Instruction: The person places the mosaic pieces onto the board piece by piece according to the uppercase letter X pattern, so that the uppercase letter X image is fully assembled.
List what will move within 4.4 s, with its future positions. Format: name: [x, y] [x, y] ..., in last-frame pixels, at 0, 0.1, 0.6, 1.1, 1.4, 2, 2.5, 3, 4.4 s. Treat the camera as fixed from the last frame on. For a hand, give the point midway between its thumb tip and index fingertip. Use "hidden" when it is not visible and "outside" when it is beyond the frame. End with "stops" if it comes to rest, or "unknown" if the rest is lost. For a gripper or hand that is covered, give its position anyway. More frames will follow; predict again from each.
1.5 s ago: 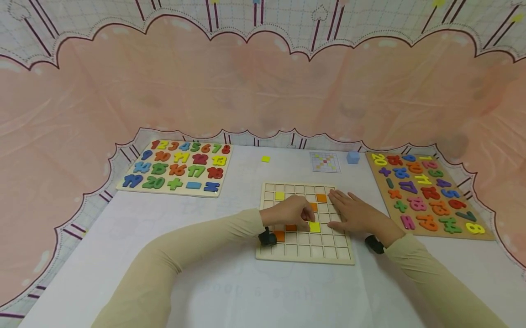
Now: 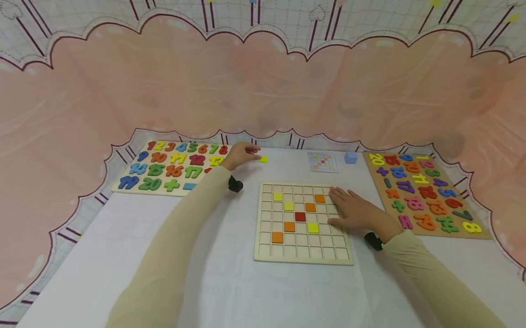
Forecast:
yellow square mosaic tile: [264, 159] [264, 159] [264, 159] [264, 161] [265, 162] [265, 162] [264, 158] [278, 170] [326, 236]
left hand: [256, 154] [255, 154] [256, 156] [259, 161] [260, 162] [258, 162] [259, 159] [272, 172] [319, 236]

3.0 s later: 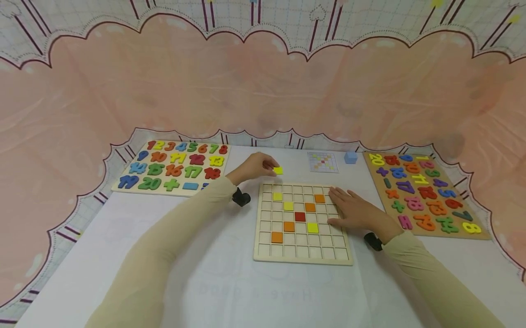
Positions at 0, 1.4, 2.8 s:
yellow square mosaic tile: [278, 170] [325, 236] [327, 240]
left hand: [272, 172] [319, 236] [316, 233]

